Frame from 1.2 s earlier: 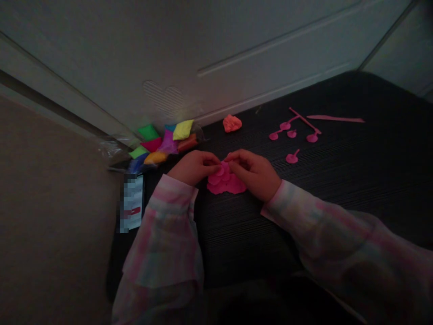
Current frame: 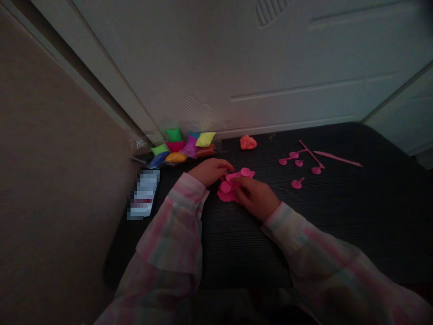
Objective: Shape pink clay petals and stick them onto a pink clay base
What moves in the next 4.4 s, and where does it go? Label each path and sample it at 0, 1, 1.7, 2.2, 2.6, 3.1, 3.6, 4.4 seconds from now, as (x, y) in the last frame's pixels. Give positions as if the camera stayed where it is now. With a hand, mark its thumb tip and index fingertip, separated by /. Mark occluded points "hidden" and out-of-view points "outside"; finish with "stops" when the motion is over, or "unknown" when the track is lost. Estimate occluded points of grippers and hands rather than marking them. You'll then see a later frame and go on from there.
pink clay base with petals: (232, 186) (235, 192) (237, 194) (236, 194) (236, 192) (237, 190) (236, 189) (233, 186)
left hand: (226, 171)/(235, 173) (228, 186)/(228, 180) (231, 191)/(234, 180) (228, 192)/(233, 178) (229, 191)/(233, 176) (232, 192)/(234, 179) (231, 191)/(235, 178) (234, 193)/(233, 174)
right hand: (237, 190)/(229, 181) (239, 191)/(236, 185) (241, 190)/(241, 184) (240, 190)/(240, 185) (243, 192)/(242, 186) (252, 195)/(247, 188) (248, 194)/(242, 188) (245, 196)/(237, 189)

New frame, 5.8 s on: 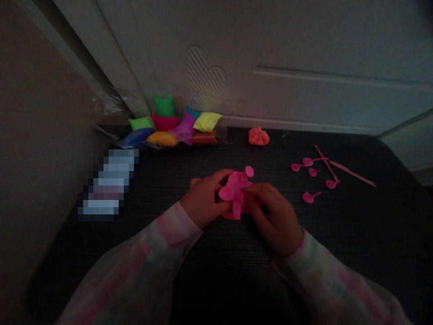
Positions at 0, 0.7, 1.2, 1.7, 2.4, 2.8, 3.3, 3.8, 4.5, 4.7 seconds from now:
pink clay base with petals: (236, 192) (239, 192) (236, 194) (235, 195) (236, 196) (237, 196) (237, 196) (239, 194) (244, 196) (243, 194)
left hand: (234, 205)/(236, 173) (238, 207)/(239, 176) (225, 200)/(227, 190) (226, 203)/(227, 198) (227, 204)/(229, 198) (228, 204)/(229, 197) (229, 202)/(229, 196) (227, 201)/(231, 196) (224, 201)/(228, 195) (224, 199)/(228, 194)
right hand: (253, 202)/(241, 192) (250, 202)/(240, 193) (252, 203)/(241, 191) (250, 205)/(240, 192) (248, 210)/(236, 193) (249, 213)/(239, 208) (247, 220)/(234, 215) (246, 218)/(234, 216) (258, 202)/(249, 193) (255, 201)/(246, 194)

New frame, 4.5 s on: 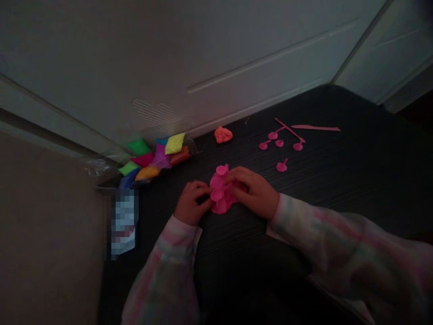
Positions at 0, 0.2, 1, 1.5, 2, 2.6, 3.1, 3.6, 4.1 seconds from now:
left hand: (213, 200)/(215, 194) (212, 199)/(215, 193) (213, 197)/(214, 194) (215, 196)/(215, 193) (213, 196)/(214, 194) (212, 206)/(207, 201) (210, 207)/(207, 196) (199, 198)/(201, 197) (180, 190)/(185, 184)
right hand: (234, 190)/(223, 187) (232, 191)/(223, 188) (229, 193)/(222, 189) (225, 202)/(218, 196) (225, 200)/(215, 193) (242, 171)/(235, 170) (242, 166)/(235, 166) (241, 168)/(232, 168) (234, 180)/(226, 179)

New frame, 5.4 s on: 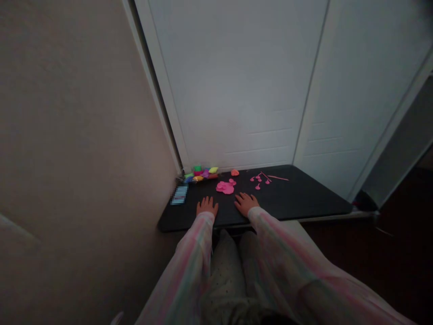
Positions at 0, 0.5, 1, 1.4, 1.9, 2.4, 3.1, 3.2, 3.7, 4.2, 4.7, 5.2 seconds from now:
left hand: (217, 204)/(212, 198) (224, 199)/(227, 193) (223, 195)/(226, 194) (225, 195)/(227, 193) (224, 196)/(225, 193) (223, 195)/(224, 193) (222, 195)/(222, 194) (222, 195)/(222, 194) (223, 196)/(223, 193) (221, 195)/(220, 193) stops
right hand: (235, 202)/(235, 196) (232, 195)/(230, 191) stops

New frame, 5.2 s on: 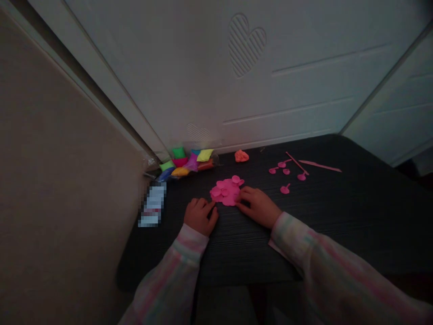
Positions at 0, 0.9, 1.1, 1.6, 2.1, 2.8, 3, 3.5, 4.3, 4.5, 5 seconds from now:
pink clay base with petals: (227, 191) (227, 191) (227, 191) (227, 191) (227, 191) (240, 186) (239, 185) (233, 186) (236, 188) stops
left hand: (216, 210)/(216, 204) (218, 208)/(214, 196) (217, 206)/(213, 196) (215, 205)/(211, 193) (211, 204)/(210, 192) (215, 185)/(219, 180) (223, 179)/(225, 179) (222, 183)/(218, 177) (228, 185)/(227, 184) stops
right hand: (238, 206)/(236, 204) (238, 206)/(237, 204) (238, 205)/(236, 204) (238, 205)/(236, 205) (237, 206)/(234, 204) (253, 185)/(254, 178) (251, 180)/(253, 174) (244, 177)/(244, 170) (239, 181)/(239, 178) stops

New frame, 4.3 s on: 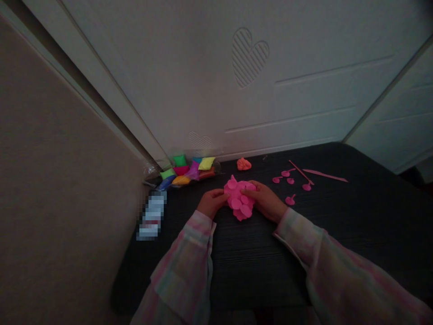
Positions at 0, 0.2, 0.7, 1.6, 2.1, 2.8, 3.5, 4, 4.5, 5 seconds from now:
pink clay base with petals: (239, 198) (239, 198) (239, 197) (240, 195) (240, 194) (228, 199) (228, 196) (232, 201) (234, 203) (237, 204)
right hand: (243, 192)/(242, 188) (242, 192)/(242, 188) (244, 190)/(243, 185) (245, 189)/(243, 184) (244, 187)/(244, 183) (241, 194)/(237, 192) (237, 201)/(235, 197) stops

